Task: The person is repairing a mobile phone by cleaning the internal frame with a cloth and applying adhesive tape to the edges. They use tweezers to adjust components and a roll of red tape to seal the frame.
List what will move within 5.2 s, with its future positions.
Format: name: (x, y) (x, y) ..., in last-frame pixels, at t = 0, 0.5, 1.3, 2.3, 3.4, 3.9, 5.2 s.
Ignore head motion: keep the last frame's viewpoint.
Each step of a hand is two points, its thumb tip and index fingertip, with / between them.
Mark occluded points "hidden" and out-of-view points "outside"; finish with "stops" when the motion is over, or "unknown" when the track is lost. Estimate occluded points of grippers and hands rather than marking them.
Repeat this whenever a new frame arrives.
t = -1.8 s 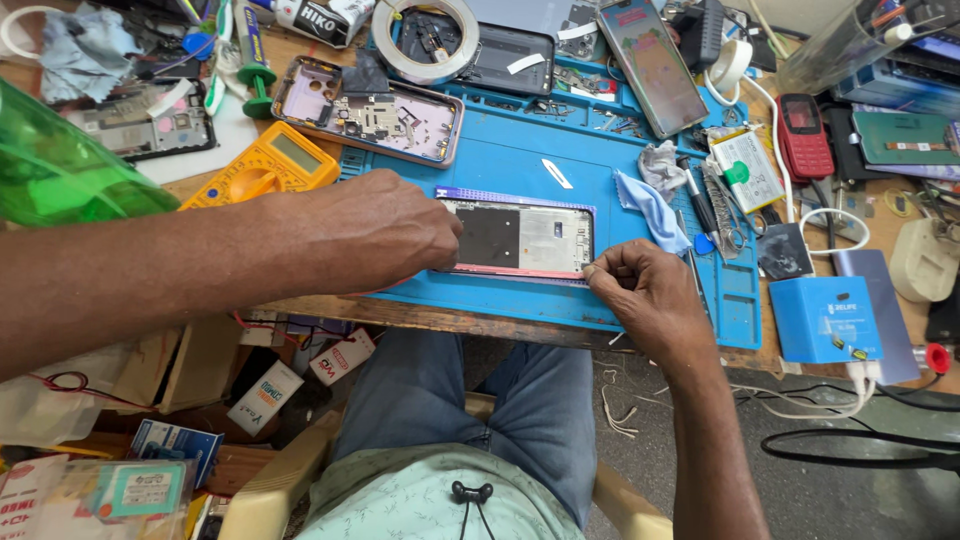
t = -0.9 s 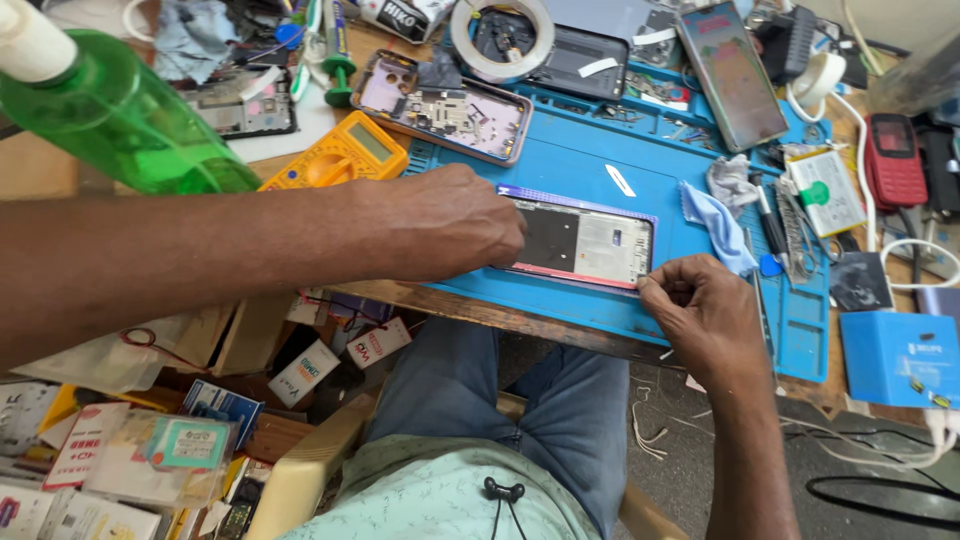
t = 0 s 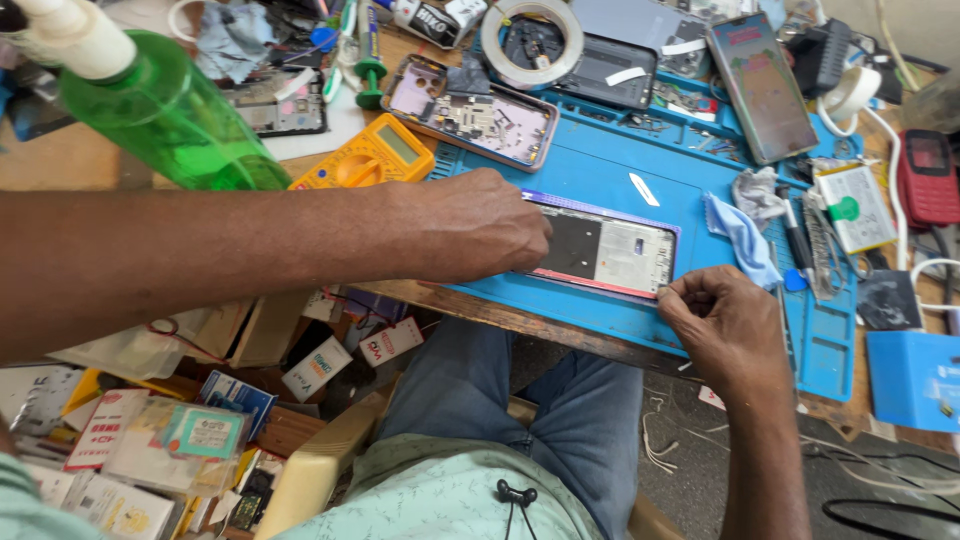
red tape roll: hidden hidden hidden (438, 273) (496, 271) (468, 274) (484, 271)
black and silver phone frame: (597, 252) (597, 252) (597, 252) (555, 244) (582, 248) (604, 266) (629, 280)
left hand: (508, 255)/(507, 250) (505, 255)/(496, 253) (498, 254)/(497, 252) (503, 246)/(498, 248) (511, 261)/(538, 255) (511, 266)/(526, 268) (540, 276)/(546, 274)
right hand: (662, 298)/(673, 302) (659, 297)/(674, 301) (672, 284)/(671, 272) (549, 265)/(568, 258) (612, 242)/(626, 230) (875, 375)/(882, 352) (943, 280)/(935, 258)

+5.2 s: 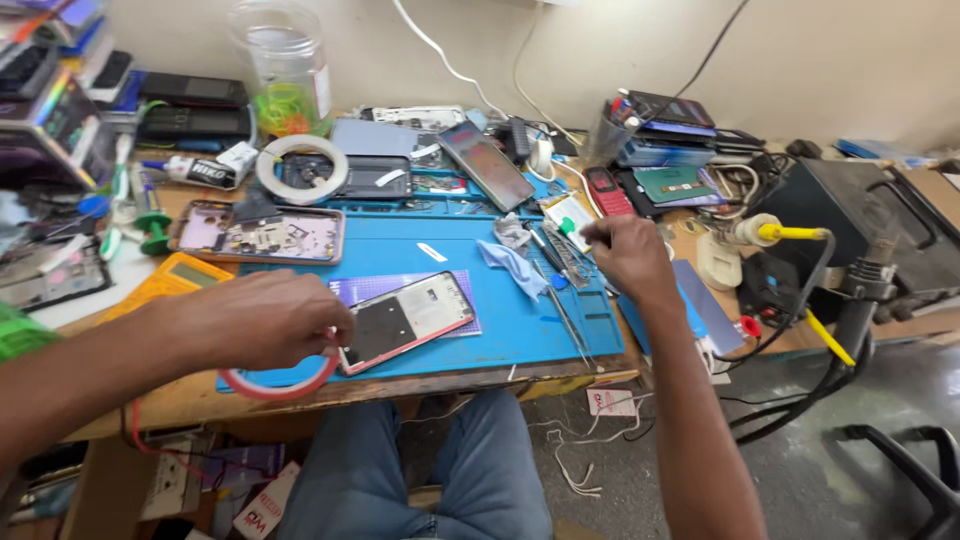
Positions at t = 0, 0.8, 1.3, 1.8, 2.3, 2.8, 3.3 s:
red tape roll: (278, 364) (262, 349) (268, 357) (272, 353) (272, 352) (282, 351) (284, 350)
black and silver phone frame: (403, 321) (381, 309) stops
small metal scissors: (578, 255) (569, 233) (571, 232) (581, 237) (484, 372) (375, 393) (374, 386)
left hand: (330, 347)/(338, 344) (307, 346)/(318, 343) (306, 347)/(320, 359) (310, 341)/(328, 352) (305, 338)/(315, 351) (315, 348)/(324, 347) (315, 345)/(339, 346)
right hand: (594, 242)/(587, 231) (581, 250)/(573, 229) (589, 253)/(579, 231) (589, 256)/(577, 229) (499, 398)/(484, 354) (377, 443)/(369, 386) (371, 437)/(367, 383)

